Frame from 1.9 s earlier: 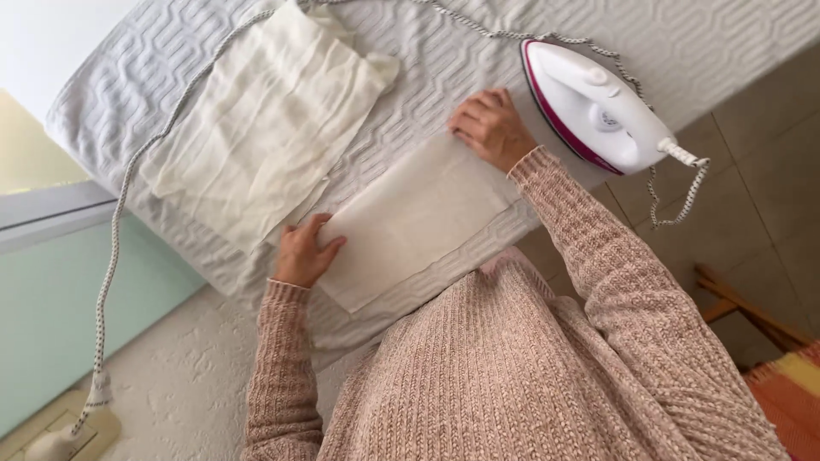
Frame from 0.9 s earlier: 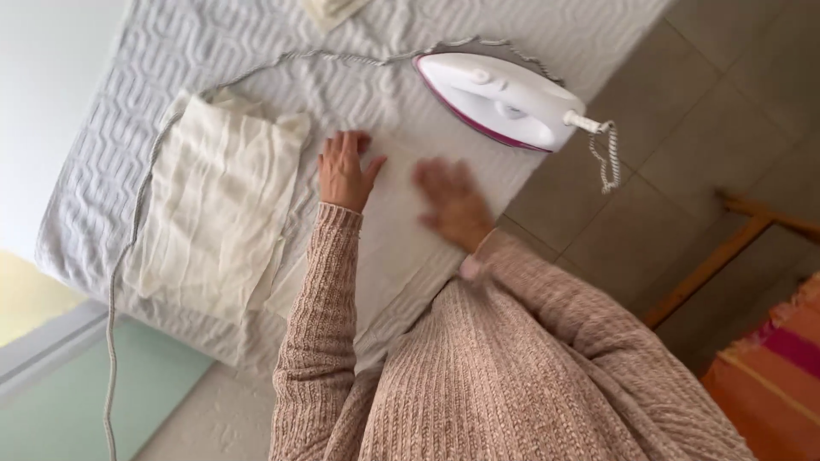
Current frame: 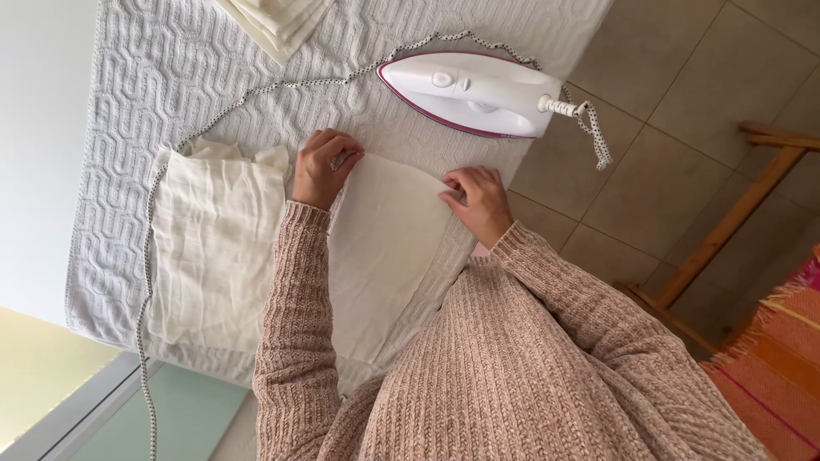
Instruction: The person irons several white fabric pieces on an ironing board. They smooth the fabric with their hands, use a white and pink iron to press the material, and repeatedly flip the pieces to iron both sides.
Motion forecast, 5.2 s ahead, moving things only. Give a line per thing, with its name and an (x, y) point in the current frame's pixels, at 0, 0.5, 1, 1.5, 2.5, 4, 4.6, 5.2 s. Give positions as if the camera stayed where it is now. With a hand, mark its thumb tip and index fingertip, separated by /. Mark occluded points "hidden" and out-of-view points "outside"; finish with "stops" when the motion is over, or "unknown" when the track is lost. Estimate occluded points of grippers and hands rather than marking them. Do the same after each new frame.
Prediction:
white and pink iron: (471, 95) (471, 95) (471, 95) (471, 95) (509, 202) (421, 159) (421, 155) (486, 78)
white rectangular fabric piece: (382, 254) (385, 255) (388, 252) (363, 253) (354, 252) (354, 252) (354, 252) (391, 238)
left hand: (361, 153)/(360, 151) (359, 149)/(365, 157) (355, 153)/(364, 148) (443, 178)/(364, 146) (407, 154)/(359, 134) (364, 173)/(332, 150) (367, 173)/(341, 152) (383, 150)/(362, 142)
right hand: (438, 194)/(444, 179) (460, 188)/(457, 190) (462, 188)/(458, 190) (468, 190)/(465, 180) (513, 221)/(532, 205) (417, 170)/(446, 156) (416, 165)/(448, 154) (488, 100)/(498, 35)

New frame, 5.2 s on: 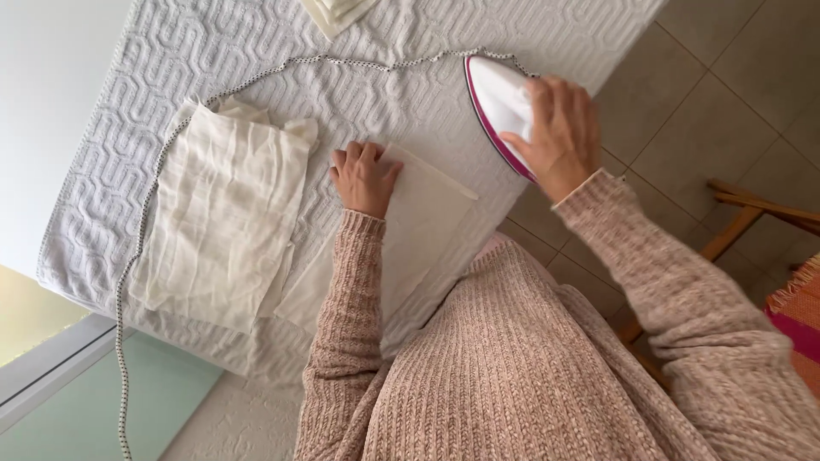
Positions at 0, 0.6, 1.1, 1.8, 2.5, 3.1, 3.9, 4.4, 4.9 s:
white rectangular fabric piece: (387, 250) (429, 299) (338, 281) (284, 229) (325, 213) (332, 220) (321, 226) (322, 218) (321, 219)
left hand: (398, 164)/(380, 153) (409, 351)/(407, 344) (235, 322)/(223, 326) (214, 233)/(154, 255) (388, 312)/(383, 303) (379, 307)/(382, 303) (396, 245)/(380, 220) (422, 258)/(422, 253) (419, 262)/(421, 256)
right hand: (507, 136)/(530, 80) (501, 286)/(492, 271) (301, 242)/(295, 229) (256, 177)/(223, 163) (426, 240)/(427, 241) (423, 246)/(415, 242) (427, 246)/(429, 245) (432, 241)/(431, 235) (436, 239)/(437, 229)

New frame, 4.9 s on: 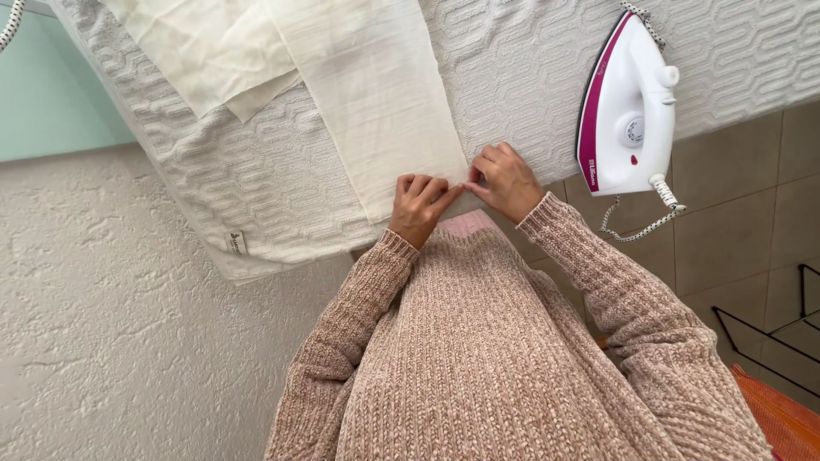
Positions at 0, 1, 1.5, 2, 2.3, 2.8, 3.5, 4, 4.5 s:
white and pink iron: (628, 111) (565, 174) (554, 179) (555, 182) (555, 182) (555, 182) (549, 188) (513, 197) (475, 209)
white rectangular fabric piece: (373, 79) (372, 84) (382, 85) (382, 101) (382, 101) (379, 99) (382, 103) (386, 110) (386, 117)
left hand: (452, 192)/(458, 187) (452, 193)/(461, 191) (407, 210)/(406, 198) (388, 221)/(386, 216) (386, 227)/(381, 217) (379, 220)/(378, 220) (374, 217)/(368, 221) (376, 222)/(369, 227) (373, 224)/(367, 228)
right hand: (468, 184)/(477, 176) (547, 208)/(571, 181) (535, 212)/(561, 188) (537, 215)/(562, 189) (539, 216)/(563, 190) (540, 214)/(562, 188) (531, 218)/(556, 193) (495, 229)/(519, 205) (459, 243)/(482, 217)

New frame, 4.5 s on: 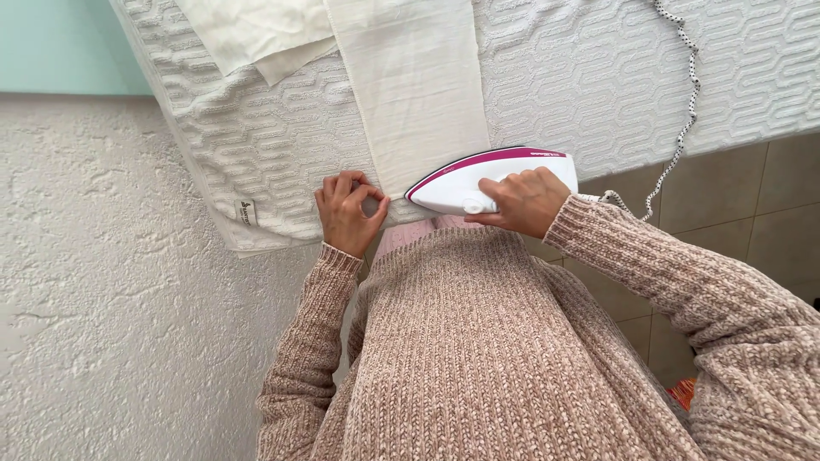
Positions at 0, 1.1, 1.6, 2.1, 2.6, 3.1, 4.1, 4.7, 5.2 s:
white and pink iron: (492, 183) (462, 184) (499, 180) (542, 162) (562, 128) stops
white rectangular fabric piece: (413, 72) (374, 51) (374, 51) (374, 51) (350, 1) outside outside outside outside
wrinkled white fabric piece: (254, 28) (254, 28) (254, 28) (254, 28) (254, 28) (254, 28) (254, 28) outside outside
left hand: (384, 196)/(378, 199) (343, 187)/(342, 183) (376, 211)/(381, 202) (371, 203)/(376, 192) (386, 177)/(342, 163) (374, 147)/(365, 135) outside outside outside
right hand: (472, 219)/(497, 196) (432, 216)/(457, 195) (465, 211)/(493, 190) (516, 178)/(548, 162) outside outside outside outside outside

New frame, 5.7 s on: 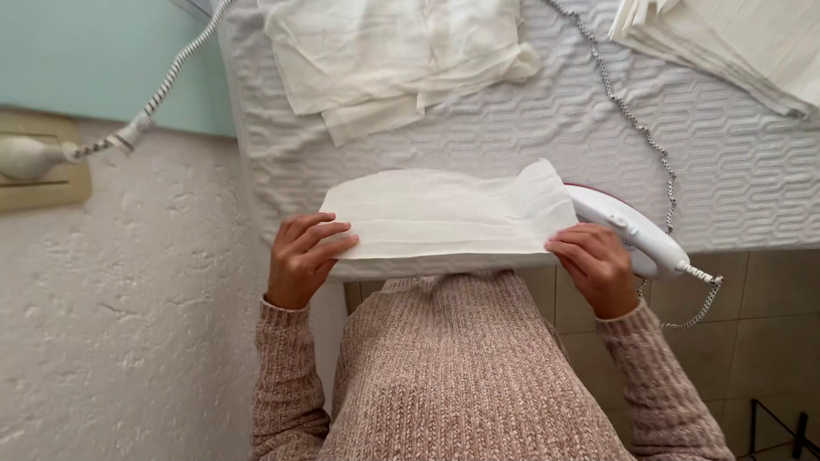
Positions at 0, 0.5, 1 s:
wrinkled white fabric piece: (446, 218) (445, 244) (427, 281)
left hand: (347, 241)/(358, 239) (361, 285)/(358, 280) (295, 262)/(296, 255)
right hand: (554, 242)/(549, 243) (540, 282)/(538, 282) (566, 253)/(573, 247)

